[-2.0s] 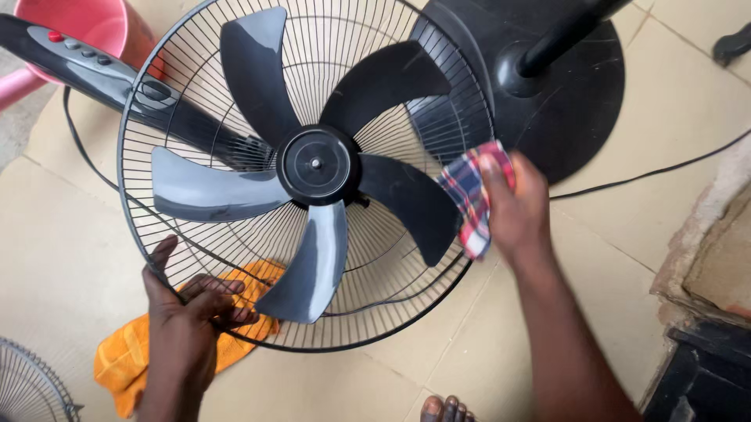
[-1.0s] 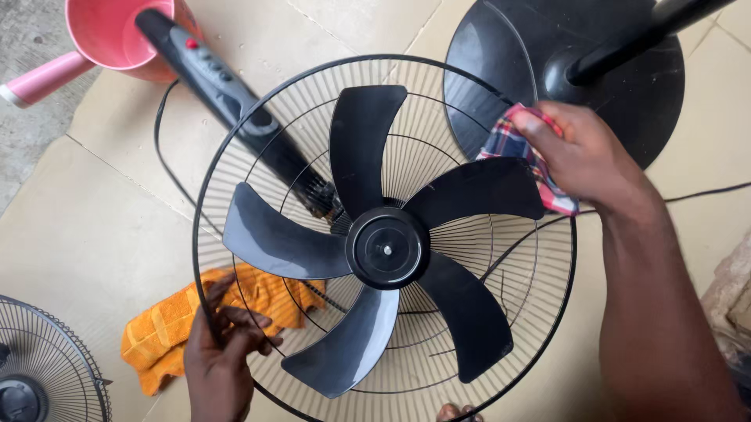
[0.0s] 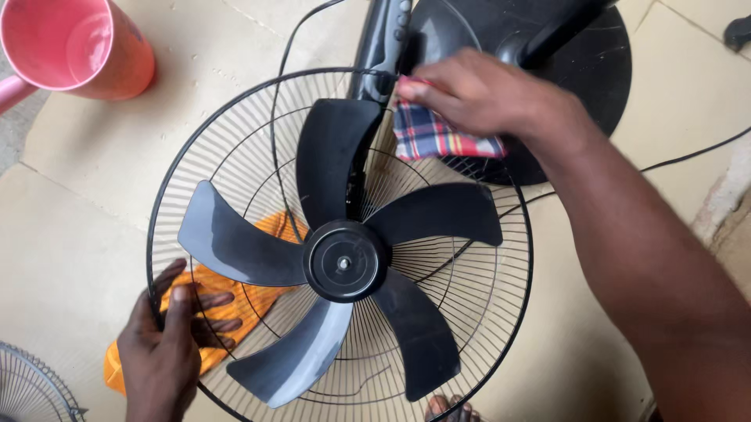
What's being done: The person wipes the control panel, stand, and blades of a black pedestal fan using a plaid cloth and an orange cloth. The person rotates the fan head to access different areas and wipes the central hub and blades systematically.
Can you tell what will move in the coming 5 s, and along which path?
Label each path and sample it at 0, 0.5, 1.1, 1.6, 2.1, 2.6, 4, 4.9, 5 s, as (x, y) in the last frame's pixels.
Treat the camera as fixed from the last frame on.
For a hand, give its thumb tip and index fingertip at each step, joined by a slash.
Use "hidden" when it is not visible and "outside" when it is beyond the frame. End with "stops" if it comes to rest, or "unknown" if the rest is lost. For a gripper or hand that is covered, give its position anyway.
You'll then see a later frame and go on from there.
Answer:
black fan head with blades, grille and control column: (344, 261) (349, 266) (366, 255) (358, 246) (356, 235) (369, 242) (378, 244) (293, 142) (290, 139)
red and blue plaid cloth: (440, 131) (355, 119) (512, 325) (517, 211) (469, 127) (522, 266) (532, 225) (488, 106) (485, 100)
left hand: (179, 288)/(184, 268) (178, 274)/(189, 262) (204, 306)/(211, 288) (223, 342)/(223, 324) (262, 367)/(280, 353) (328, 385)/(341, 369) (189, 186)/(213, 196) (166, 321)/(205, 289) (171, 328)/(208, 298)
right hand: (406, 86)/(425, 104) (302, 87)/(333, 83) (537, 283)/(518, 285) (522, 173)/(523, 168) (455, 88)/(484, 94) (536, 238)/(531, 253) (545, 193)/(540, 219) (490, 60)/(488, 79) (485, 49)/(486, 74)

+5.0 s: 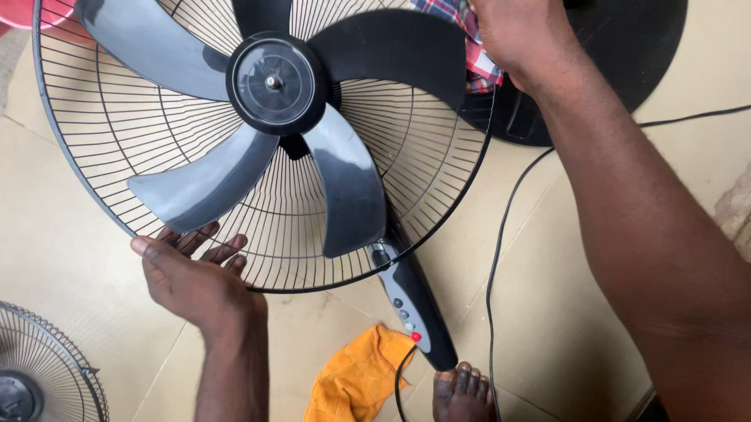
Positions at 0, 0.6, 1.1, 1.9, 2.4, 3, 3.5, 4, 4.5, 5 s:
black fan head with blades, grille and control column: (276, 84) (278, 84) (281, 51) (288, 69) (309, 84) (337, 62) (321, 74) (311, 78) (310, 71) (298, 68)
red and blue plaid cloth: (472, 41) (408, 230) (393, 231) (520, 172) (452, 171) (424, 107) (409, 138) (403, 147) (416, 197) (503, 141)
left hand: (132, 244)/(179, 227) (149, 270)/(187, 240) (154, 254)/(194, 228) (136, 257)/(181, 227) (241, 284)/(174, 298) (394, 161)/(381, 133) (377, 160)/(377, 127) (375, 163)/(377, 128) (370, 159)/(370, 125) (369, 154)/(366, 118)
right hand: outside/(473, 13) (406, 218)/(404, 249) (409, 208)/(390, 224) (542, 153)/(536, 154) (449, 171)/(458, 160) (418, 110)/(431, 87) (409, 134)/(409, 120) (407, 138)/(406, 124) (418, 215)/(413, 201) (495, 105)/(545, 90)

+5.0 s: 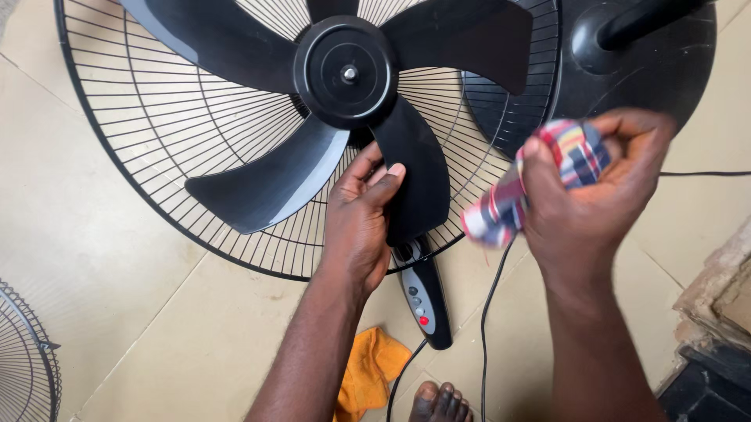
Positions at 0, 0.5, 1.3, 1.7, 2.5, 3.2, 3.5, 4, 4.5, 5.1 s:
black fan head with blades, grille and control column: (346, 74) (353, 74) (349, 76) (327, 81) (348, 84) (346, 70) (350, 65) (339, 84) (325, 76) (339, 76)
red and blue plaid cloth: (542, 176) (408, 151) (437, 215) (428, 174) (429, 272) (429, 211) (468, 241) (412, 100) (404, 93) (382, 71)
left hand: (401, 169)/(399, 135) (356, 174)/(395, 138) (350, 137)/(403, 133) (382, 147)/(390, 126) (394, 157)/(395, 142) (395, 145)/(396, 135) (382, 146)/(397, 141) (374, 138)/(332, 150) (357, 129)/(329, 154) (364, 137)/(338, 147)
right hand: (539, 140)/(592, 133) (415, 185)/(406, 163) (429, 220)/(433, 205) (419, 158)/(419, 147) (438, 245)/(430, 250) (418, 233)/(412, 209) (456, 251)/(452, 230) (405, 121)/(416, 99) (380, 140)/(385, 121) (380, 111)/(364, 91)

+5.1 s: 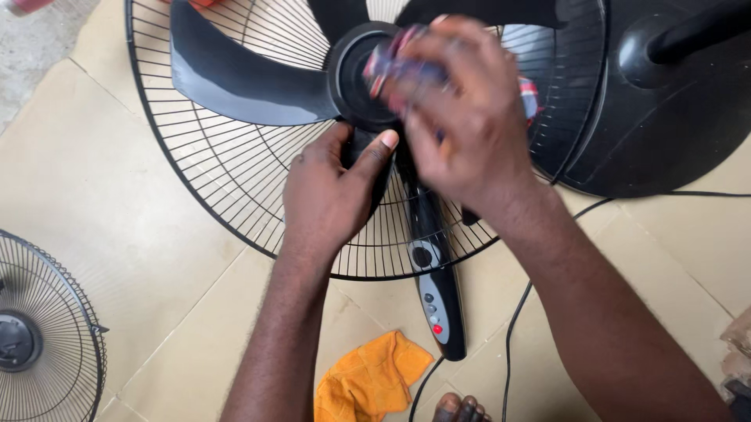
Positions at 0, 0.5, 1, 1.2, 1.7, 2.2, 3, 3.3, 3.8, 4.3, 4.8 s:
black fan head with blades, grille and control column: (373, 76) (372, 75) (383, 79) (386, 88) (385, 75) (380, 79) (362, 76) (390, 78) (399, 92) (371, 91) (383, 88)
red and blue plaid cloth: (413, 70) (471, 127) (483, 192) (483, 195) (490, 234) (525, 163) (467, 122) (472, 196) (467, 273) (579, 278) (496, 87)
left hand: (394, 135)/(369, 145) (385, 137)/(367, 149) (387, 143)/(357, 140) (393, 147)/(367, 154) (386, 137)/(359, 141) (389, 137)/(365, 151) (378, 130)/(365, 144) (398, 136)/(375, 144) (402, 151)/(373, 153) (362, 150)/(324, 110) (346, 134)/(329, 58)
right hand: (410, 109)/(395, 90) (446, 118)/(472, 99) (462, 165)/(456, 178) (462, 173)/(468, 186) (473, 192)/(465, 201) (530, 176)/(536, 119) (477, 89)/(457, 76) (485, 155)/(445, 158) (474, 241)/(454, 243) (625, 298)/(595, 254) (474, 105)/(495, 64)

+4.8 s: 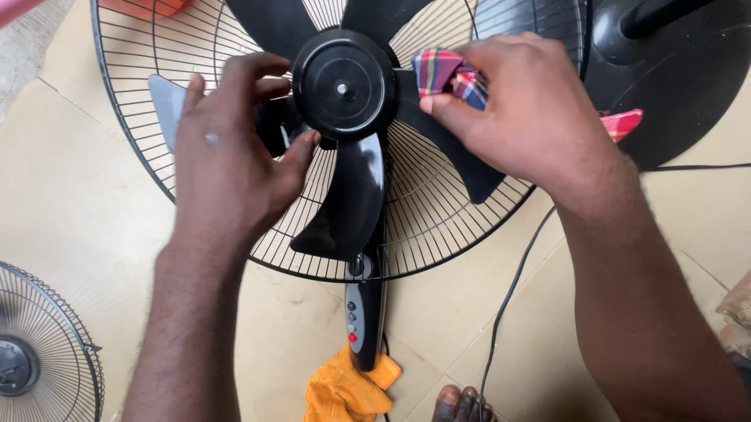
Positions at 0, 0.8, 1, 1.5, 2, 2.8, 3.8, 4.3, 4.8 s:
black fan head with blades, grille and control column: (343, 87) (330, 90) (331, 90) (333, 89) (338, 85) (354, 87) (344, 71) (344, 70) (350, 73)
red and blue plaid cloth: (455, 77) (425, 100) (363, 46) (378, 58) (438, 113) (488, 240) (464, 121) (440, 117) (455, 136)
left hand: (310, 136)/(283, 61) (375, 149)/(305, 26) (381, 147)/(307, 26) (384, 148)/(310, 27) (385, 146)/(317, 20) (390, 141)/(331, 21) (386, 118)/(305, 24) (385, 123)/(304, 29) (390, 125)/(318, 32)
right hand: (434, 98)/(454, 53) (422, 93)/(430, 54) (372, 49)/(369, 28) (391, 54)/(396, 44) (419, 117)/(427, 125) (485, 198)/(472, 213) (449, 176)/(465, 155) (428, 142)/(439, 69) (422, 85)/(431, 63)

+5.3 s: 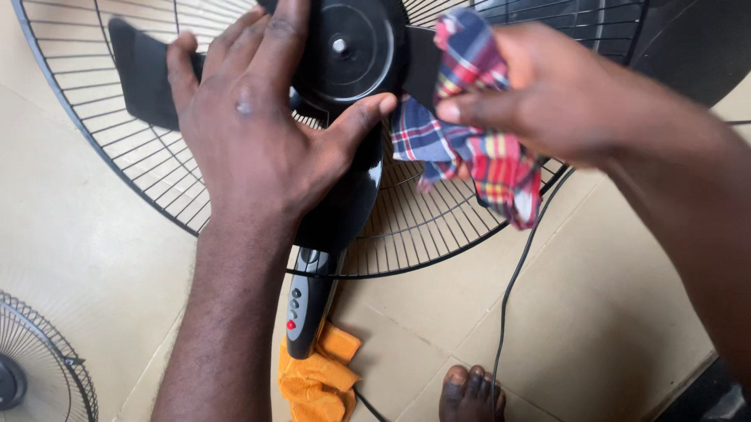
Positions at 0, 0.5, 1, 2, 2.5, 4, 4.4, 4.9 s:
black fan head with blades, grille and control column: (343, 47) (341, 52) (346, 69) (351, 82) (358, 76) (366, 78) stops
red and blue plaid cloth: (475, 123) (489, 248) (672, 48) (560, 188) (681, 103) (480, 73) (482, 77) (485, 80)
left hand: (384, 111)/outside (381, 117)/outside (347, 129)/(351, 5) (365, 145)/(364, 33) (368, 137)/(351, 42) (377, 143)/(358, 44) stops
right hand: (443, 114)/(447, 106) (507, 204)/(498, 205) (546, 94)/(546, 59) (522, 176)/(520, 186) (681, 119)/(676, 105) (459, 87)/(488, 48) (444, 89)/(461, 33) (453, 96)/(474, 40)

